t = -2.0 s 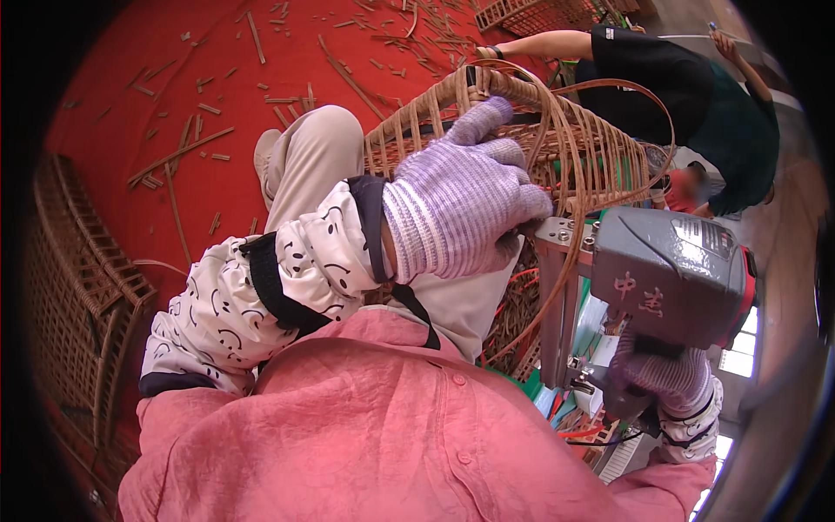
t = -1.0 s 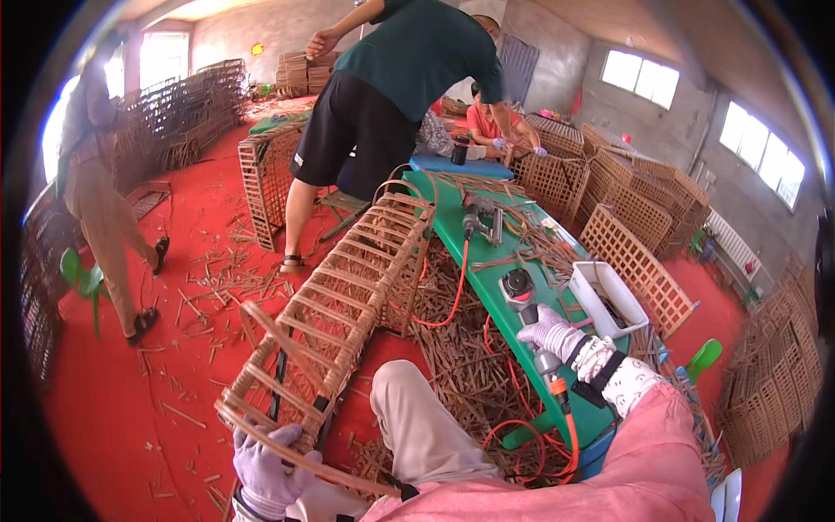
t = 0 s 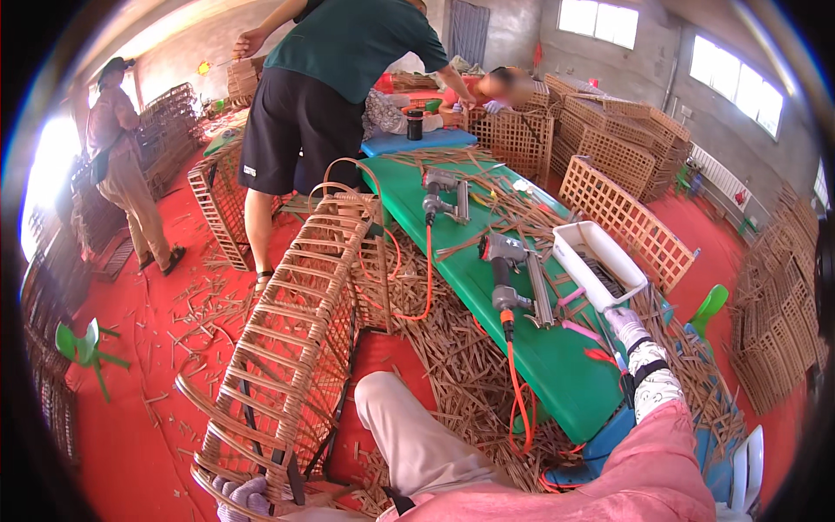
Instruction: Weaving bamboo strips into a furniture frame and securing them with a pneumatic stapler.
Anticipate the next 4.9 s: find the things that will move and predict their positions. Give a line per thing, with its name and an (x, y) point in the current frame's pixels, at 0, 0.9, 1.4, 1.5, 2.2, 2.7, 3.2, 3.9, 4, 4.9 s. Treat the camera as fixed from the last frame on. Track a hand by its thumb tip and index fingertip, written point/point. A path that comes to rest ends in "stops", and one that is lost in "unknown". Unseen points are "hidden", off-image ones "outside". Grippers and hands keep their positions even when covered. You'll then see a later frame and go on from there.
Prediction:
woven bamboo furniture frame: (303, 339) (318, 348) (298, 346) (298, 344) (252, 391) (237, 438) (241, 439) (241, 440) (235, 427) (266, 372)
pink-handled cutters: (571, 313) (571, 313) (529, 336) (517, 342) (365, 401) (274, 463) (274, 477) (443, 331) (498, 315) (555, 335)
left hand: (257, 495)/(261, 484) (248, 490)/(254, 484) (260, 501)/(261, 487) (265, 497)/(260, 489) (265, 494)/(273, 480) (255, 478)/(260, 463) (262, 473)/(266, 458) (246, 492)/(228, 469) (237, 486)/(223, 469) (215, 439)/(203, 433)
right hand: (605, 310)/(609, 316) (605, 337)/(620, 324) (573, 329)/(566, 303) (575, 325)/(573, 301) (394, 398)/(368, 378) (314, 441)/(275, 420) (315, 447)/(270, 436) (460, 330)/(454, 290) (516, 308)/(520, 277) (479, 321)/(486, 296)

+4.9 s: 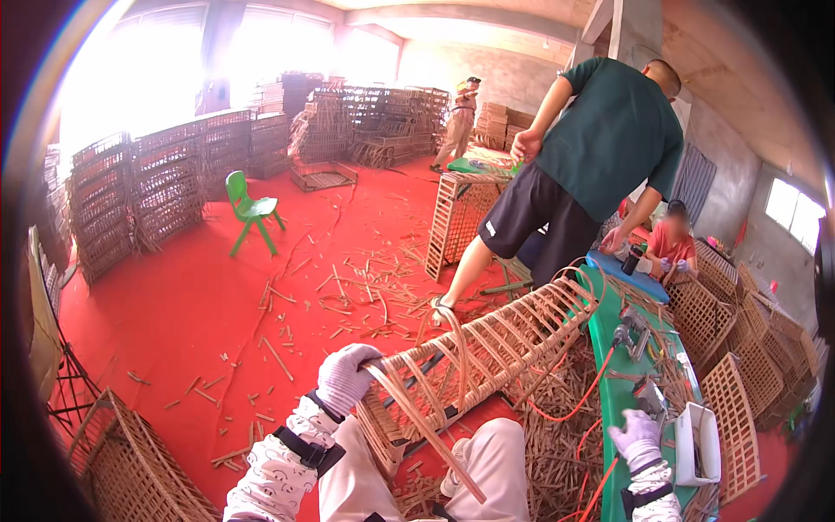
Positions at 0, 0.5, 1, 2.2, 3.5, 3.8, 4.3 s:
woven bamboo furniture frame: (476, 359) (475, 366) (467, 365) (430, 401) (524, 382) (505, 372) (465, 400)
pink-handled cutters: (647, 472) (656, 491) (656, 491) (656, 491) (647, 494) (663, 496) (542, 498)
left hand: (383, 367)/(376, 356) (381, 371)/(376, 360) (375, 371)/(372, 358) (346, 396)/(345, 387) (398, 412)/(396, 411) (434, 399)/(437, 395) (471, 446)/(475, 444)
right hand: (610, 431)/(625, 417) (476, 447)/(469, 438) (426, 489)/(419, 493) (453, 465)/(438, 462) (641, 500)/(657, 495) (658, 505)/(669, 496) outside/(527, 483)

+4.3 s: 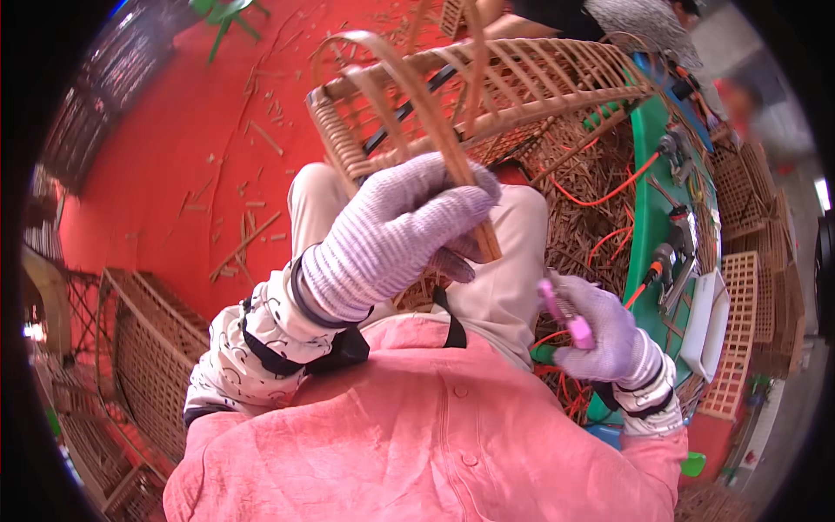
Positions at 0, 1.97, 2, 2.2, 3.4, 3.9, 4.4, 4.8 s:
woven bamboo furniture frame: (476, 111) (502, 127) (489, 122) (441, 116) (365, 131) (444, 121) (413, 112) (412, 99)
pink-handled cutters: (565, 313) (645, 348) stops
metal blade tool with red cord: hidden hidden hidden hidden (408, 189) (417, 212) (373, 191) (385, 186)
left hand: (480, 193)/(487, 195) (271, 124)/(299, 109) (265, 117)/(295, 104) (254, 138)/(269, 125) (321, 191)/(325, 162) (356, 158)/(353, 138) (363, 140)/(366, 121) (390, 143)/(387, 127)
right hand: (560, 351)/(550, 283) (666, 391)/(666, 392) (668, 395)/(670, 390) (663, 316)/(666, 291) (521, 213)/(428, 179) (496, 274)/(445, 216) (466, 197)/(392, 170) (476, 173)/(392, 149)

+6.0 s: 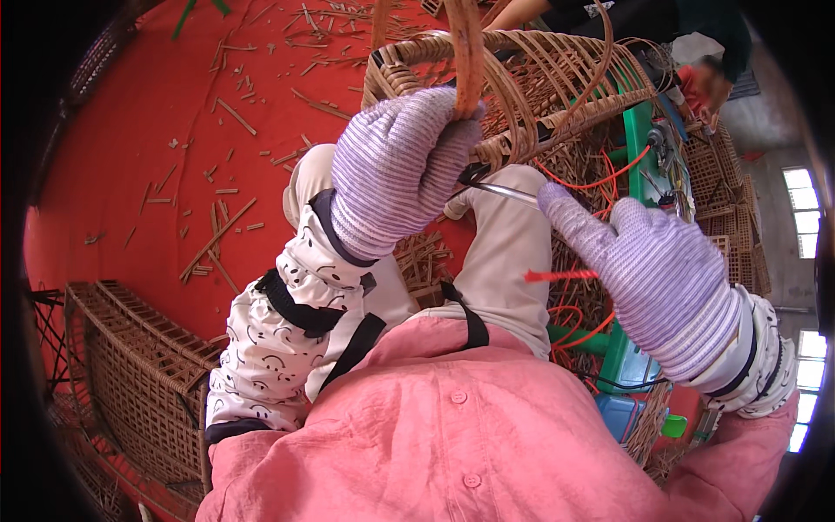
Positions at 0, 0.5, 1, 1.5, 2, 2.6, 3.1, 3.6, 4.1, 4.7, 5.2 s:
woven bamboo furniture frame: (522, 94) (521, 96) (564, 119) (540, 108) (507, 97) (409, 56) (535, 109) (536, 137) (538, 136) stops
metal blade tool with red cord: (515, 194) (507, 205) (557, 232) (592, 227) (593, 210) hidden hidden (566, 252) (537, 233) (541, 235) (555, 244)
left hand: (473, 135)/(472, 113) (473, 157)/(478, 133) (481, 183)/(487, 166) (476, 184)/(472, 169) (471, 153)/(464, 132) (431, 170)/(437, 145) (474, 182)/(476, 166) (456, 164)/(456, 146) (454, 162)/(457, 150) (462, 170)/(465, 151) (446, 161)/(451, 147)
right hand: (625, 247)/(547, 185) (575, 242)/(534, 198) (564, 244)/(556, 212) (569, 198)/(557, 170) (551, 176)/(534, 156) (556, 208)/(540, 177) (603, 209)/(550, 188) (545, 287)/(543, 245) (534, 282)/(517, 236) (547, 276)/(523, 228) (539, 278)/(518, 224)

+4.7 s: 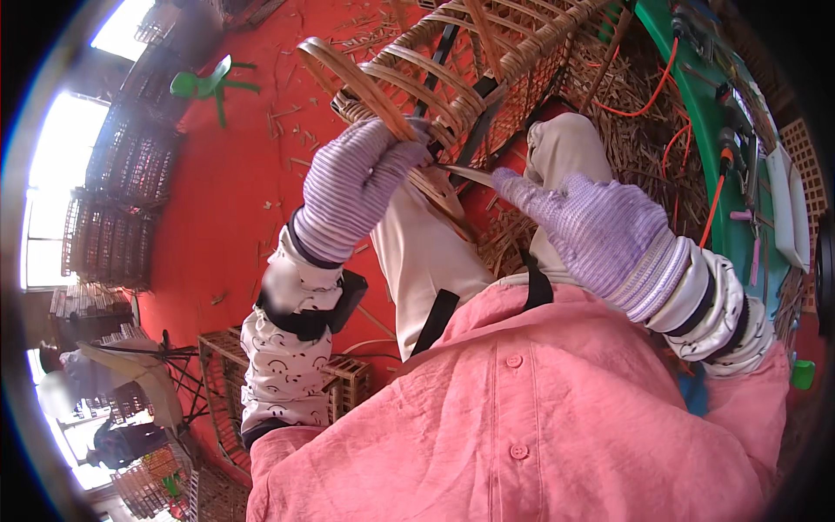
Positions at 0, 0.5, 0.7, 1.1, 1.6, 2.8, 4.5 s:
woven bamboo furniture frame: (476, 76) (488, 80) (507, 66) (542, 55) (496, 25) (426, 20) (423, 14)
grey pneumatic stapler: (735, 141) (735, 141) (735, 141) (735, 141) (733, 109) (516, 68) (463, 86)
metal blade tool with red cord: (476, 176) (478, 179) (492, 166) (766, 218) hidden (753, 188) (753, 188)
left hand: (417, 151)/(417, 135) (408, 149)/(408, 137) (409, 140)/(411, 127) (399, 149)/(395, 128) (451, 109)/(436, 98) (328, 64)/(354, 64) (362, 79)/(362, 59)
right hand: (554, 212)/(501, 174) (548, 217)/(494, 172) (552, 206)/(498, 161) (763, 232)/(768, 216) (719, 114)/(742, 120) (525, 111)/(506, 115) (499, 150)/(496, 128)

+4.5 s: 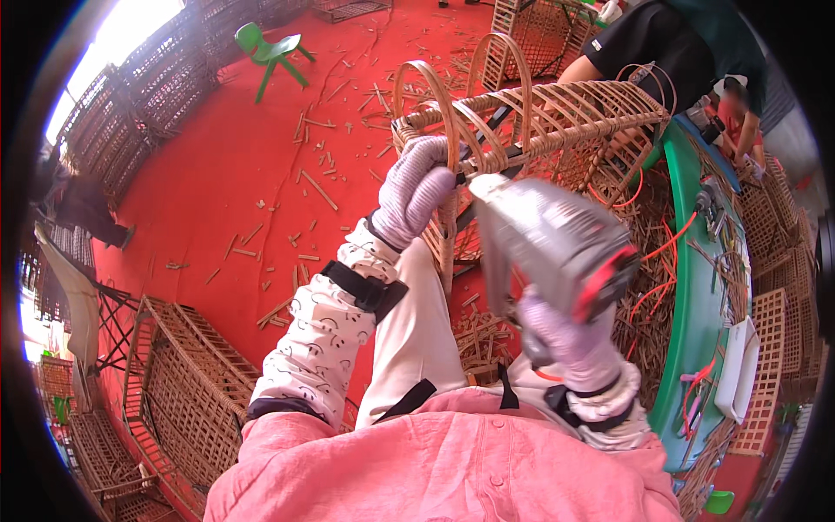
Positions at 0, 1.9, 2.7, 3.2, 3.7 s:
woven bamboo furniture frame: (528, 144) (530, 179) (543, 230) (570, 248) (531, 248)
grey pneumatic stapler: (548, 254) (726, 336) hidden hidden hidden
left hand: (446, 175)/(451, 150) (331, 248)/(334, 275) (473, 351)/(476, 341) (409, 311)/(408, 327) (429, 307)/(430, 313)
right hand: (534, 301)/(537, 278) (347, 368)/(330, 329) (569, 312)/(595, 286) (760, 199)/(777, 175) (795, 162)/(797, 151)

